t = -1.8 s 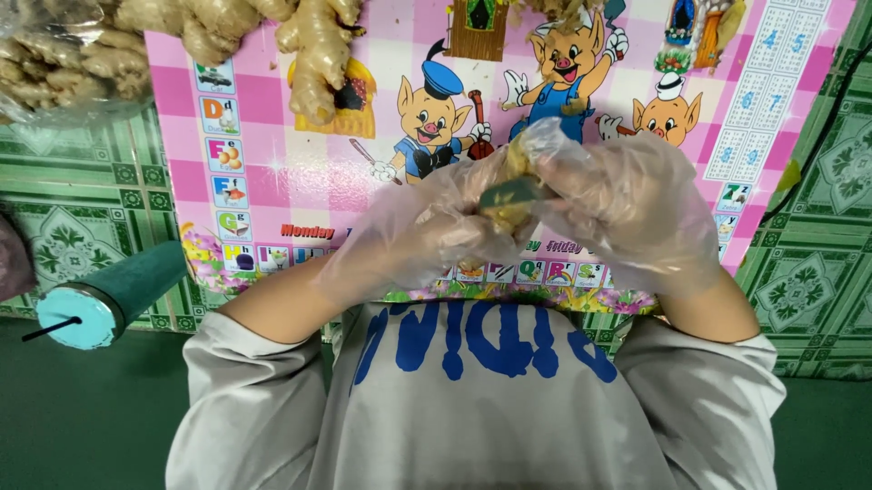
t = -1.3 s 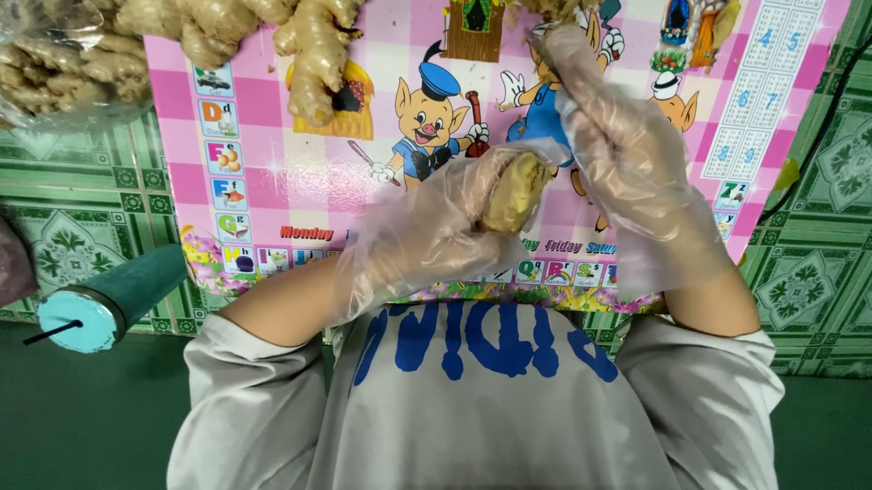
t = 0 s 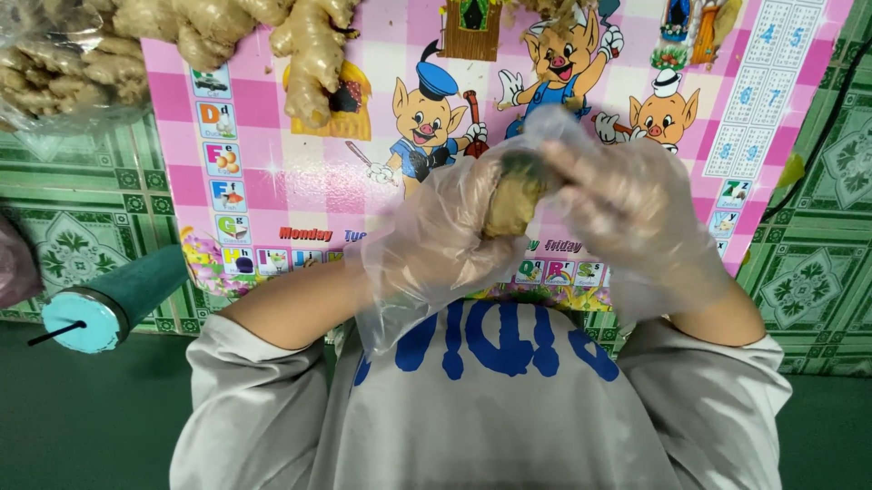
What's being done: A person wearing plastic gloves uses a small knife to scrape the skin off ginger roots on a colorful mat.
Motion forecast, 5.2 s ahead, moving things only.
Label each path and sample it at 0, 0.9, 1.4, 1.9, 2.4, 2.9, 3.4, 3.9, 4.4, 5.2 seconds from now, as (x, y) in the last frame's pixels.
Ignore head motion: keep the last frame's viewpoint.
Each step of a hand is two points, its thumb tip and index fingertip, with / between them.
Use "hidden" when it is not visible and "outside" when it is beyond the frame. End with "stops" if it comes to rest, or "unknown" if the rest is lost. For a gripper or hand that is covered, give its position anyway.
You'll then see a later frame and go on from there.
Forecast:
partly peeled ginger root: (514, 199) (513, 218) (504, 190) (473, 159) (460, 142) (472, 164) (447, 148) (497, 160) (510, 168) (512, 205)
small knife with yellow handle: (579, 184) (566, 235) (572, 188) (697, 132) (603, 105) (565, 121) (579, 117) (589, 111) (630, 107) (577, 236)
left hand: (507, 236)/(543, 172) (504, 250)/(538, 156) (506, 220)/(534, 138) (489, 197)/(511, 113) (475, 185)/(486, 102) (495, 205)/(479, 196) (441, 127)/(480, 106) (519, 246)/(531, 70) (527, 265)/(512, 71) (526, 248)/(496, 132)
right hand: (557, 175)/(549, 148) (536, 235)/(537, 190) (559, 182)/(537, 139) (662, 120)/(718, 63) (583, 52)/outside (563, 97)/(570, 76) (736, 61)/outside (613, 141)/(609, 131) (625, 135)/(615, 97) (543, 242)/(547, 178)

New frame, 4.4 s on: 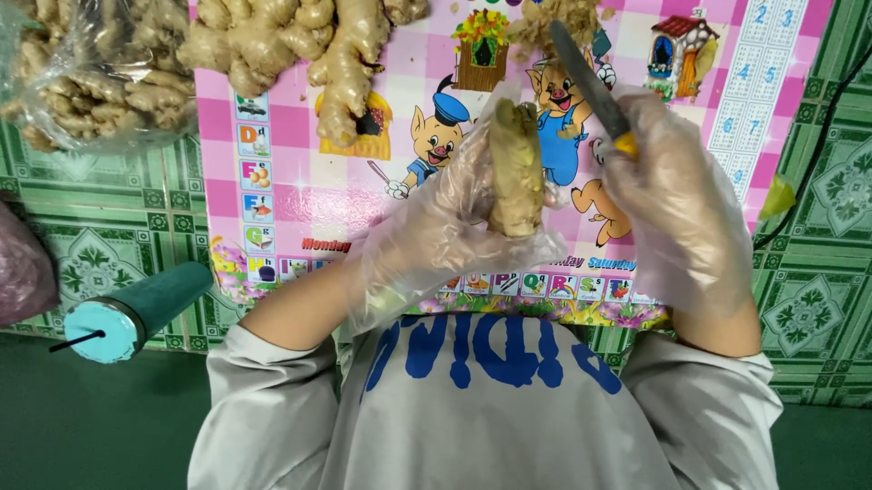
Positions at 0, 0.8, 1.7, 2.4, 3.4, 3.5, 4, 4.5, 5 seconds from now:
partly peeled ginger root: (515, 177) (517, 209) (503, 193) (503, 185) (482, 234) (483, 239) (493, 244) (491, 226) (496, 176)
small knife with yellow handle: (616, 128) (574, 232) (549, 204) (581, 150) (564, 260) (549, 270) (546, 268) (561, 228) (608, 145)
left hand: (531, 262)/(516, 97) (530, 251)/(503, 145) (534, 238)/(510, 147) (522, 225)/(512, 146) (487, 187)/(508, 177) (486, 189)/(506, 173) (488, 205)/(512, 164) (522, 230)/(525, 202) (531, 231)/(533, 146)
right hand: (614, 154)/(604, 122) (545, 246)/(546, 182) (526, 219)/(535, 177) (582, 139)/(545, 111) (566, 261)/(550, 228) (555, 296)/(524, 224) (537, 277)/(531, 228) (558, 225)/(566, 171) (617, 100)/(580, 72)

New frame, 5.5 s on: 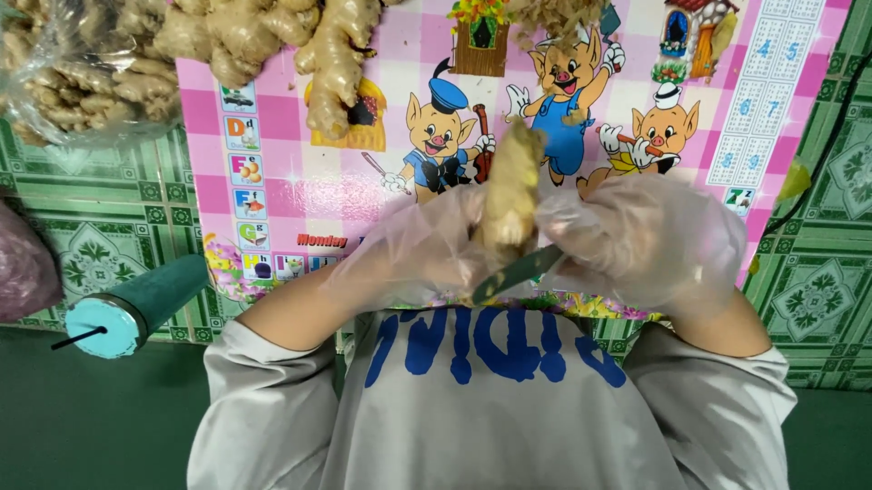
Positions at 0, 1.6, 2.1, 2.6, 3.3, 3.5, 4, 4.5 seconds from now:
partly peeled ginger root: (510, 197) (511, 178) (496, 165) (492, 135) (487, 93) (504, 98) (512, 113) (514, 124)
small knife with yellow handle: (565, 250) (564, 193) (588, 145) (599, 128) (604, 114) (569, 157) (561, 160) (580, 135)
left hand: (501, 276)/(522, 243) (492, 247)/(506, 226) (509, 232)/(530, 177) (533, 188)/(513, 126) (492, 139)/(513, 43) (511, 156)/(542, 61) (488, 203)/(479, 186) (482, 201)/(493, 155)
right hand: (549, 255)/(528, 225) (541, 206)/(541, 169) (610, 111)/(573, 66) (605, 103)/(586, 78) (651, 104)/(596, 47) (584, 147)/(554, 96) (599, 167)/(552, 102) (669, 135)/(646, 105)

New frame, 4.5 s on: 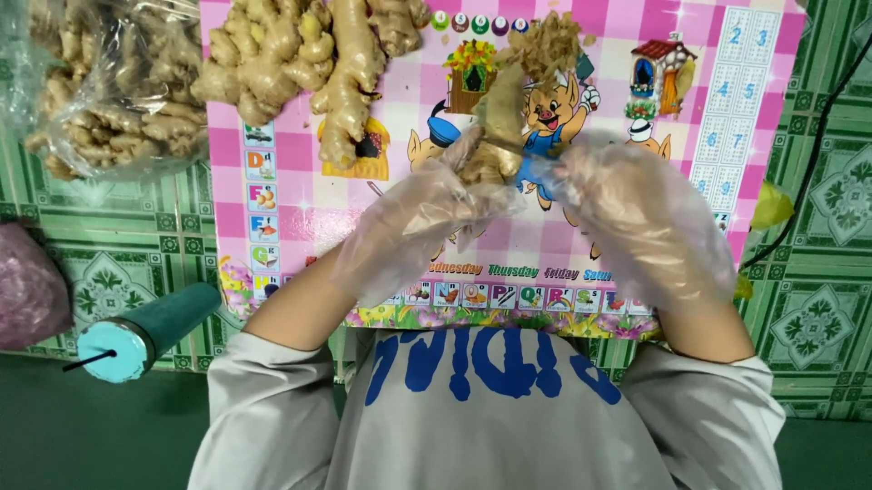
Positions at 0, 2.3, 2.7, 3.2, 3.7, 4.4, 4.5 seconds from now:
partly peeled ginger root: (493, 152) (483, 157) (490, 149) (481, 172) (476, 170) (496, 199) (496, 200)
small knife with yellow handle: (559, 166) (540, 186) (544, 201) (593, 155) (553, 210) (552, 227) (551, 223)
left hand: (469, 215)/(478, 179) (483, 208)/(496, 198) (483, 214)/(489, 129) (498, 231)/(520, 180) (489, 235)/(508, 185) (517, 254)/(515, 175) (524, 251)/(521, 171)
right hand: (635, 164)/(613, 139) (543, 206)/(547, 185) (552, 219)/(542, 216) (579, 175)/(572, 105) (538, 219)/(548, 152) (528, 243)/(520, 201) (530, 239)/(517, 200)

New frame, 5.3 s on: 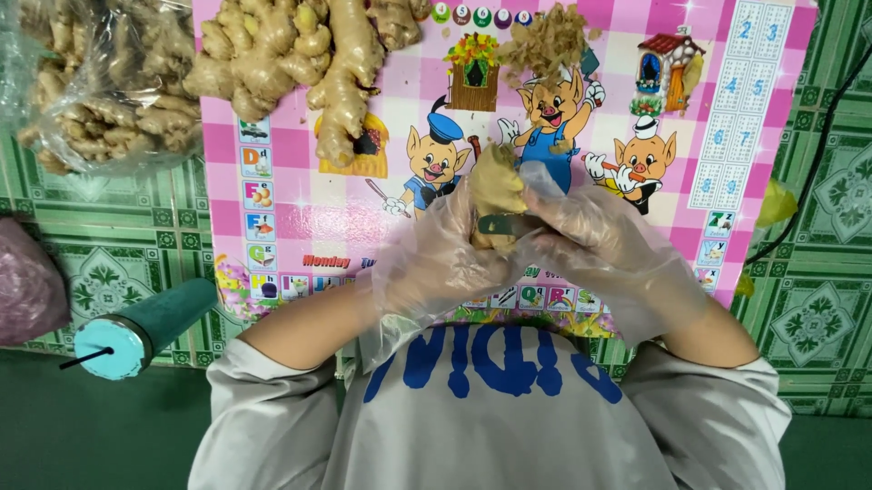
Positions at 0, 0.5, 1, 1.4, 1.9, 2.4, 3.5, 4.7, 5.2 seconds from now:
partly peeled ginger root: (496, 199) (493, 190) (501, 204) (496, 194) (526, 240) (503, 147) (460, 205) (473, 208) (471, 203)
small knife with yellow handle: (556, 229) (565, 215) (560, 234) (555, 210) (590, 156) (579, 180) (497, 260) (503, 257) (493, 246)
left hand: (532, 249)/(526, 178) (528, 248)/(532, 179) (536, 250)/(531, 176) (533, 243)/(522, 151) (502, 271)/(514, 263) (480, 171)/(496, 148) (436, 163)/(487, 164) (458, 163)/(486, 143) (486, 203)/(479, 145)
right hand: (531, 241)/(518, 199) (538, 236)/(535, 184) (538, 249)/(522, 200) (533, 231)/(523, 196) (572, 177)/(554, 128) (559, 171)/(555, 175) (494, 299)/(466, 240) (485, 282)/(464, 242) (482, 269)/(449, 230)

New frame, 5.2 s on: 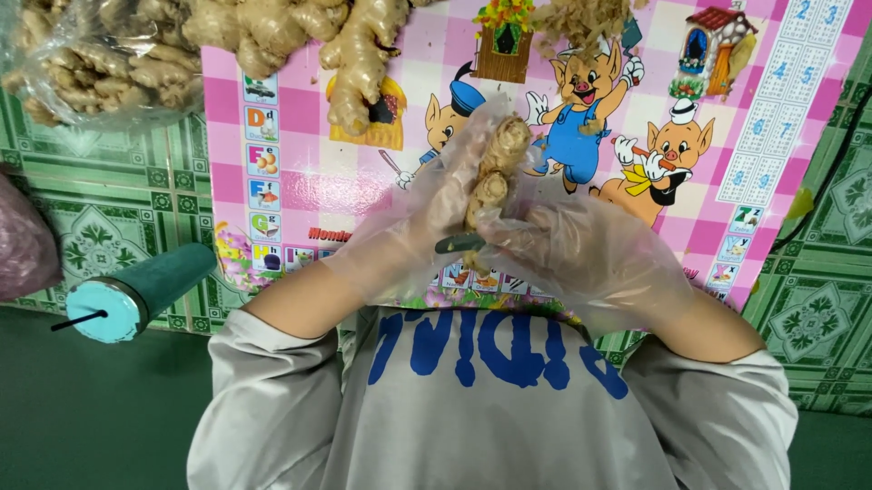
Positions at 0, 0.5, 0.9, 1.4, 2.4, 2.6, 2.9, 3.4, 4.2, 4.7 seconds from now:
small knife with yellow handle: (518, 235) (528, 250) (525, 252) (518, 241) (517, 239) (518, 233) (535, 246) (529, 250) (523, 237) (533, 247)
left hand: (508, 187)/(506, 121) (483, 154)/(505, 110) (494, 178)/(490, 124) (476, 153)/(498, 108) (473, 136)/(503, 106) (494, 192)/(489, 118) (478, 137)/(502, 103) (484, 151)/(492, 129) (482, 168)/(492, 104) (475, 170)/(484, 112)
right hand: (501, 259)/(474, 217) (506, 274)/(493, 212) (522, 279)/(507, 198) (535, 274)/(486, 227) (514, 264)/(479, 225) (507, 254)/(477, 228) (525, 251)/(517, 190) (526, 267)/(509, 196) (510, 260)/(495, 219) (523, 252)/(510, 183)

